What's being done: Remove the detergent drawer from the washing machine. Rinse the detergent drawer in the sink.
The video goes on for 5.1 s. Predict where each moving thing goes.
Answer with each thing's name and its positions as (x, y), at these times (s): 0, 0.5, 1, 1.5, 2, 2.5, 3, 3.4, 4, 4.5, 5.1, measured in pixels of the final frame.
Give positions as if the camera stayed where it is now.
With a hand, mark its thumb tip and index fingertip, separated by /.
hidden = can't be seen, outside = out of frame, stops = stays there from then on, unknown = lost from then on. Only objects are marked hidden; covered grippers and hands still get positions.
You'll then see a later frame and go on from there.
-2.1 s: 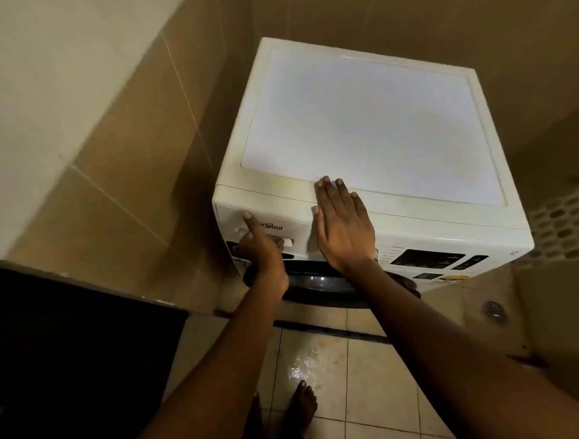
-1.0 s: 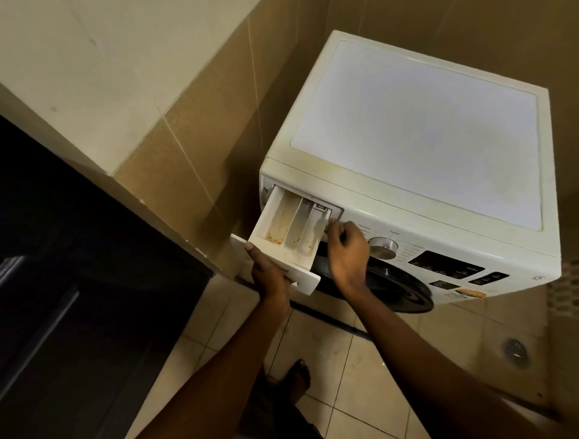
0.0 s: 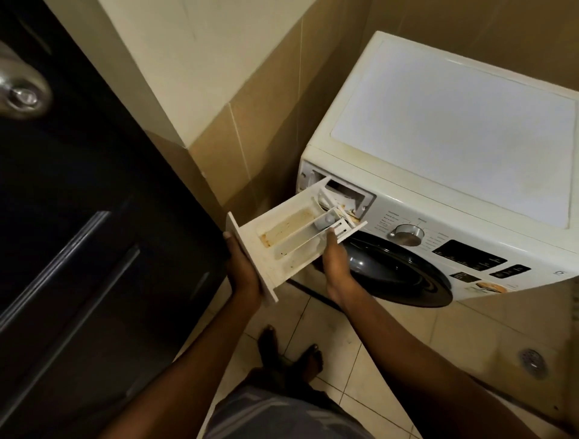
white plastic detergent drawer: (291, 235) (334, 258) (457, 354) outside outside outside outside outside outside outside outside
left hand: (236, 230)/(255, 232) (285, 206)/(306, 221) (446, 259)/(445, 290) outside outside outside outside outside outside outside outside
right hand: (330, 229)/(322, 233) (399, 252)/(398, 250) (544, 419)/(534, 408) outside outside outside unknown

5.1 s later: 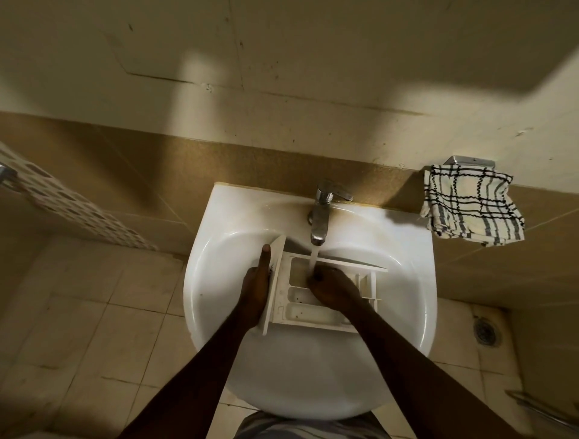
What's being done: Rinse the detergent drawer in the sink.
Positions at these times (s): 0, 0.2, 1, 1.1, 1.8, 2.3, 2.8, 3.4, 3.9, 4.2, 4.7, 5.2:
white plastic detergent drawer: (322, 293) (322, 292) (322, 294) (325, 296) (338, 297) (345, 299) (349, 296) (348, 296) (348, 296) (347, 297) (345, 296) (341, 295)
left hand: (268, 251)/(286, 269) (268, 250)/(285, 266) (272, 251)/(289, 269) (283, 255)/(297, 272) (289, 259)/(306, 274) (290, 260)/(306, 273) (287, 254)/(305, 271) (288, 254)/(304, 272) (287, 255)/(305, 271) (290, 252)/(300, 275) stops
right hand: (311, 277)/(309, 280) (304, 277)/(309, 275) (337, 278)/(336, 279) (333, 278)/(332, 262) (343, 278)/(360, 257) (369, 282)/(382, 260) (301, 279)/(308, 252) (297, 286)/(303, 259) (301, 272)/(306, 253) (296, 328)/(295, 299) (302, 332)/(292, 304) (348, 281)/(356, 298)

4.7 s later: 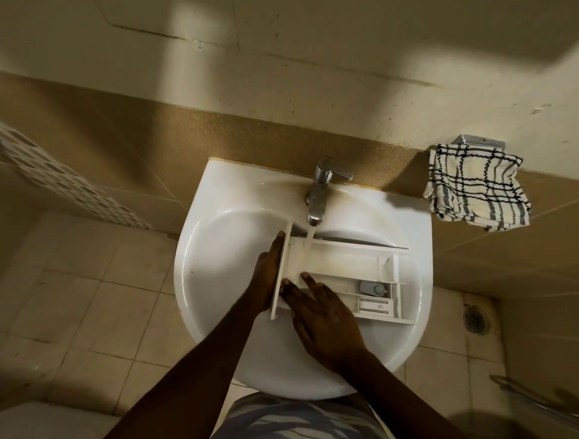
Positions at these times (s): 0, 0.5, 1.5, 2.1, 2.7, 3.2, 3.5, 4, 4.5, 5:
white plastic detergent drawer: (340, 279) (336, 278) (307, 264) (308, 268) (310, 268) (307, 268) (307, 268) (309, 269) (311, 265) (303, 281)
left hand: (286, 232)/(297, 255) (285, 233)/(295, 259) (262, 224)/(274, 241) (260, 227)/(270, 251) (260, 224)/(272, 247) (258, 227)/(271, 248) (258, 227)/(271, 246) (258, 229)/(268, 254) (238, 238)/(251, 252) (254, 245)/(276, 253)
right hand: (294, 313)/(285, 284) (344, 264)/(351, 281) (305, 255)/(290, 226) (326, 263)/(304, 230) (342, 264)/(324, 232) (324, 258)/(306, 231) (324, 256)/(322, 238) (360, 234)/(356, 240) (368, 248)/(372, 259) (348, 270)/(357, 255)

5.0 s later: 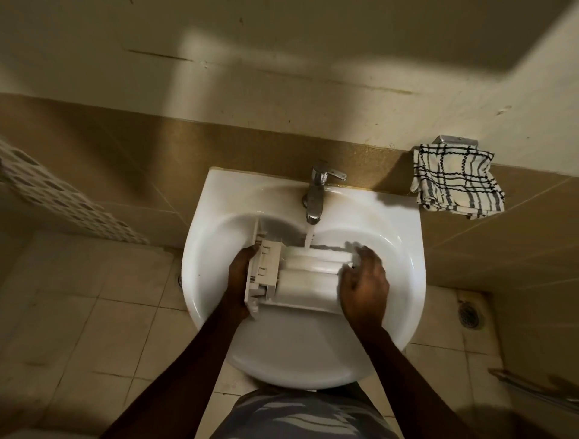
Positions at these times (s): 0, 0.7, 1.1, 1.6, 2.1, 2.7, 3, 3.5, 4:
left hand: (257, 246)/(279, 253) (257, 247)/(270, 252) stops
right hand: (347, 265)/(354, 250) (326, 279)/(329, 256) (286, 249)/(284, 251) (285, 256)/(288, 252) (298, 251)/(300, 253) (280, 261)/(286, 249) (331, 263)/(338, 248) (342, 244)/(346, 246) (313, 268)/(319, 250)

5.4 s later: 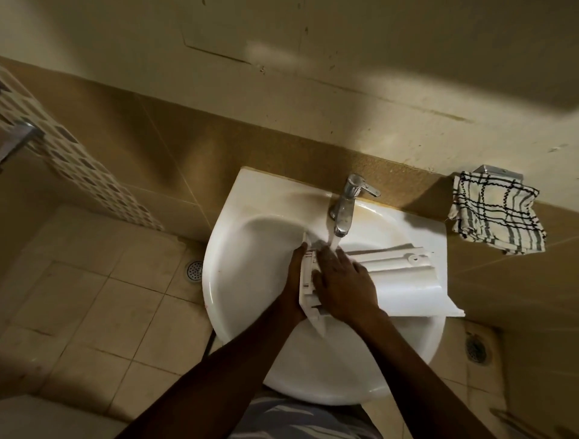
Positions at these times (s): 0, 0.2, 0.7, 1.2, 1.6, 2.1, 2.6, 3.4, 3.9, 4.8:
white plastic detergent drawer: (373, 284) (376, 287) (373, 289) (373, 287) (372, 288) (367, 287) (331, 291) (323, 289) (314, 294) (337, 287)
left hand: (310, 248)/(333, 256) (311, 249)/(338, 261) (312, 246)/(337, 258) (313, 244)/(339, 256) (310, 247)/(336, 255) (309, 245)/(340, 256) (287, 252)/(297, 261) (277, 256)/(281, 258) (260, 242)/(283, 256) (340, 232)/(349, 239)
right hand: (316, 270)/(321, 244) (321, 289)/(320, 269) (317, 303)/(315, 284) (318, 305)/(315, 290) (316, 302)/(314, 279) (309, 308)/(307, 287) (326, 257)/(326, 262) (339, 270)/(339, 257) (363, 283)/(359, 275) (383, 265)/(362, 280)

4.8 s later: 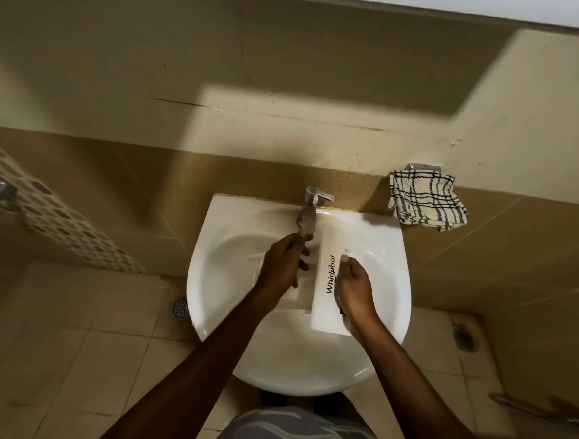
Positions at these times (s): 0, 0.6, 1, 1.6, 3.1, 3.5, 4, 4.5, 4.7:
white plastic detergent drawer: (309, 282) (291, 279) (297, 281) (301, 280) (306, 274) (303, 275) (302, 278) (300, 278) (295, 278)
left hand: (303, 233)/(313, 239) (316, 255)/(299, 255) (315, 257)/(299, 261) (311, 259)/(298, 251) (305, 256)/(299, 254) (310, 252)/(299, 253) (305, 243)/(295, 259) (302, 247)/(298, 254) (311, 243)/(300, 259)
right hand: (345, 256)/(330, 273) (342, 251)/(324, 261) (352, 252)/(334, 258) (349, 240)/(335, 257) (360, 239)/(345, 245) (355, 241)/(339, 248) (354, 242)/(339, 253) (351, 246)/(335, 254) (340, 243)/(325, 251)

